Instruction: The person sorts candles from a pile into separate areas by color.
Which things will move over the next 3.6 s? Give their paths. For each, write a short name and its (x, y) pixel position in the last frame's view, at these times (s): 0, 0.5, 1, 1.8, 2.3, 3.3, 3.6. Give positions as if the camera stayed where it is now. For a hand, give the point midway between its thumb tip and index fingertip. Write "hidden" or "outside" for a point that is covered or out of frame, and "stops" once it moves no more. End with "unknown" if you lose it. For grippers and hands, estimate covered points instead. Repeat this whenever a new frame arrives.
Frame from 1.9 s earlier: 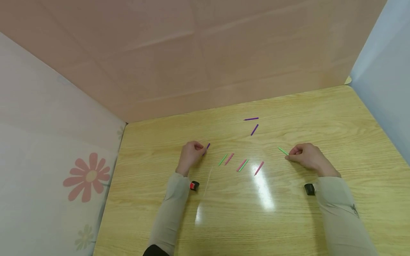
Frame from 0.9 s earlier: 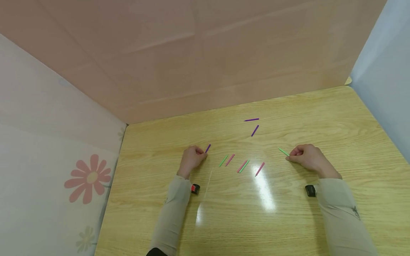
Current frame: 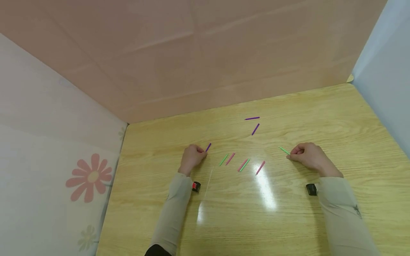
purple candle: (208, 149) (207, 149) (208, 149) (208, 147) (213, 142) (228, 132) (232, 131)
left hand: (208, 155) (208, 155) (208, 155) (209, 155) (214, 149) (228, 139) (233, 138)

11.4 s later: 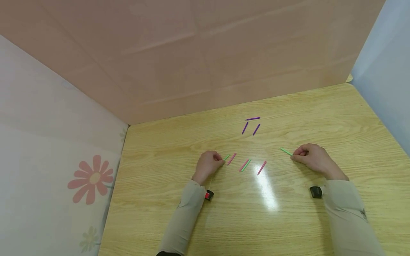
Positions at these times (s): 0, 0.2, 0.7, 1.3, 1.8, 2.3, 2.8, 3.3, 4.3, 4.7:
green candle: (286, 151) (286, 151) (283, 151) (276, 149) (277, 149) (284, 150) (291, 151) stops
right hand: (298, 158) (298, 158) (295, 158) (288, 155) (288, 154) (296, 156) (303, 157) stops

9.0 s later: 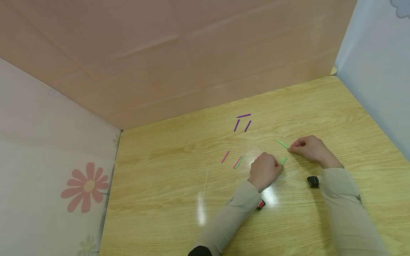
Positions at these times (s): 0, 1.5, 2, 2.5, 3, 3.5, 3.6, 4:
left hand: (285, 172) (257, 166) (241, 166) (239, 167) stops

